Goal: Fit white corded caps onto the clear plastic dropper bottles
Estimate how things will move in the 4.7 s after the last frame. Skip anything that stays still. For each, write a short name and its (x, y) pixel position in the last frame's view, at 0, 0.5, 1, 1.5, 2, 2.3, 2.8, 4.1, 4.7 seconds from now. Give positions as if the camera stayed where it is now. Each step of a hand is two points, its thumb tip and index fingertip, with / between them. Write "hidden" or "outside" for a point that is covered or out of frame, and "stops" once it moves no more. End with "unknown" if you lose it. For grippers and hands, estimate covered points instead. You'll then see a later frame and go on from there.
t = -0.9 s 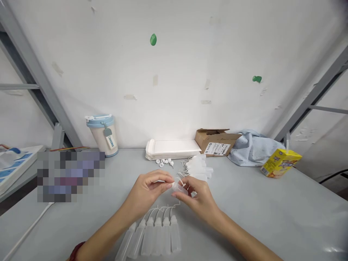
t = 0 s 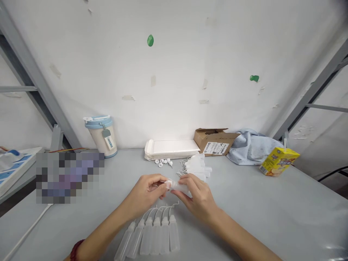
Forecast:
clear plastic dropper bottle: (181, 188) (181, 187) (181, 187) (181, 187) (182, 188) (183, 188) (183, 187) (189, 173) (201, 156)
small white cap: (169, 185) (170, 184) (170, 184) (171, 185) (171, 186) (171, 187) (172, 186) (180, 171) hidden
left hand: (170, 184)/(171, 192) (172, 186)/(177, 187) (173, 186)/(176, 183) (173, 184)/(173, 191) (174, 186)/(174, 191) (174, 188)/(174, 194) (175, 185)/(173, 196) (170, 180)/(168, 194) (160, 167)/(165, 163)
right hand: (176, 190)/(179, 187) (177, 188)/(180, 186) (176, 188)/(179, 186) (178, 187)/(179, 187) (175, 192)/(181, 191) (176, 188)/(184, 191) (176, 185)/(181, 189) (189, 168)/(188, 176) (203, 156)/(199, 151)

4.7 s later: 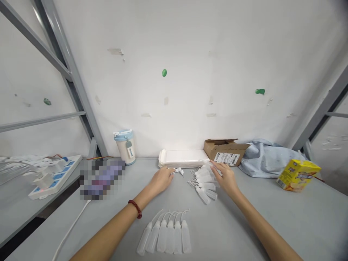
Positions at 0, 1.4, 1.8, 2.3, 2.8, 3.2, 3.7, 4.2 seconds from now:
clear plastic dropper bottle: (186, 238) (190, 198) (190, 199) (189, 195) (189, 196) (188, 193) (189, 194) (189, 195)
small white cap: hidden (172, 190) (181, 194) (180, 191) (181, 192) (180, 189) (181, 190) (180, 192)
left hand: (172, 175)/(175, 172) (179, 193)/(175, 192) (184, 197)/(184, 191) (183, 195)/(186, 190) (182, 190)/(184, 192) (181, 188)/(181, 188) (181, 189)/(178, 190) (182, 187)/(179, 191)
right hand: (212, 167)/(208, 162) (189, 200)/(197, 208) (186, 200)/(189, 202) (185, 198)/(185, 195) stops

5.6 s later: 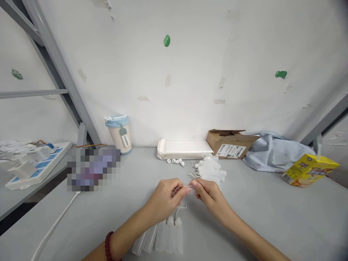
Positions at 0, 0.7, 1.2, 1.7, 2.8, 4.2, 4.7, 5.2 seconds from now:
clear plastic dropper bottle: (194, 189) (197, 195) (196, 192) (197, 195) (215, 155) hidden hidden hidden
clear plastic dropper bottle: (179, 238) (179, 238) (179, 238) (179, 238) (179, 238) (186, 216) (187, 188) (187, 190)
small white cap: (185, 188) (190, 195) (188, 191) (189, 194) hidden hidden hidden hidden
small white cap: hidden hidden hidden hidden hidden (172, 181) (177, 182) (179, 187)
left hand: (189, 186)/(184, 196) (195, 196)/(184, 208) (192, 186)/(187, 203) (194, 192)/(185, 207) (167, 164)/(174, 163) (177, 183)/(173, 184) (179, 185)/(181, 183) (179, 184)/(182, 187)
right hand: (193, 181)/(194, 197) (195, 177)/(198, 193) (193, 189)/(192, 193) (193, 180)/(201, 199) (215, 155)/(212, 150) (188, 217)/(198, 222) (185, 190)/(190, 193) (185, 191)/(188, 193)

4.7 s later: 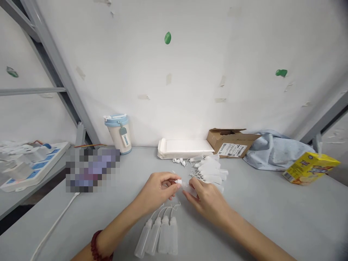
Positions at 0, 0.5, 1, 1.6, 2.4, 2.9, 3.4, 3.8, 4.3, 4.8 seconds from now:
clear plastic dropper bottle: (189, 188) (189, 191) (190, 183) (191, 188) (193, 190) (193, 186) (212, 164) (206, 159) (204, 162) (197, 159)
small white cap: (179, 182) (181, 187) (180, 178) (180, 185) (182, 189) (182, 187) (202, 161) (199, 161) (195, 161) (191, 161)
small white cap: hidden hidden hidden hidden hidden hidden hidden (171, 161) (166, 169) (159, 179)
left hand: (181, 185)/(183, 183) (181, 185)/(185, 188) (178, 179)/(177, 179) (184, 184)/(183, 191) (186, 186)/(179, 202) (185, 182)/(182, 202) (171, 165)/(178, 160) (168, 165)/(171, 165) (163, 170)/(169, 171) (153, 181)/(162, 180)
right hand: (187, 191)/(192, 193) (187, 191)/(190, 194) (187, 184)/(190, 184) (185, 189)/(191, 189) (186, 190)/(191, 191) (188, 187)/(190, 186) (209, 162)/(209, 162) (207, 162)/(204, 162) (204, 167)/(200, 167) (193, 185)/(188, 185)

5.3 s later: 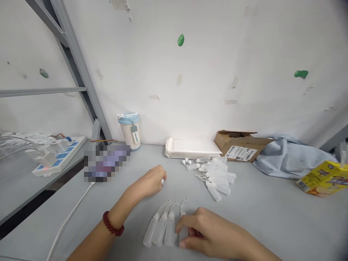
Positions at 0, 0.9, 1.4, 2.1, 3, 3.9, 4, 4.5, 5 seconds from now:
clear plastic dropper bottle: (184, 231) (193, 187) (188, 183) (172, 177) (177, 179) (188, 177) (189, 177) (193, 176) (192, 179)
small white cap: (163, 181) (188, 179) (181, 177) (171, 172) (175, 173) (181, 174) (180, 173) (184, 174) (183, 176)
left hand: (158, 182)/(165, 183) (189, 179)/(191, 180) (189, 180)/(185, 184) (173, 173)/(171, 178) (178, 174)/(177, 178) (184, 172)/(184, 179) (184, 173)/(184, 178) (186, 174)/(187, 180) (185, 169)/(181, 187)
right hand: (184, 246)/(179, 239) (197, 199)/(197, 209) (200, 187)/(192, 194) (197, 168)/(188, 164) (211, 166)/(208, 162) (194, 181)/(189, 177) (194, 179)/(190, 182) (198, 169)/(191, 177) (193, 182)/(188, 176)

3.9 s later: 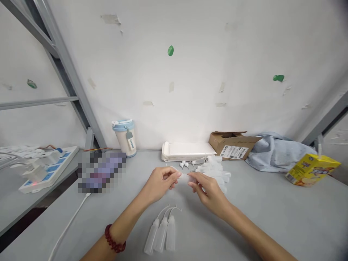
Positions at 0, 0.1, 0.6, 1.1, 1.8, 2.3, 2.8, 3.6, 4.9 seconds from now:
clear plastic dropper bottle: (186, 179) (186, 179) (191, 178) (191, 180) (196, 180) (201, 183) (203, 183) (211, 160) (199, 163)
small white cap: (178, 176) (178, 176) (181, 176) (181, 179) (187, 180) (189, 183) (189, 183) (201, 160) hidden
small white cap: hidden hidden hidden hidden hidden hidden hidden (183, 165) (175, 178)
left hand: (182, 174)/(182, 181) (182, 175)/(182, 180) (184, 176)/(185, 182) (182, 172)/(180, 189) (188, 177)/(185, 193) (191, 185)/(188, 196) (189, 179)/(183, 195) (179, 169)/(185, 165) (173, 180)/(180, 177)
right hand: (192, 182)/(186, 179) (191, 180)/(188, 184) (195, 170)/(189, 179) (190, 184)/(186, 178) (196, 181)/(190, 180) (195, 173)/(204, 187) (195, 178)/(192, 186) (210, 161)/(206, 158) (172, 224)/(190, 238)

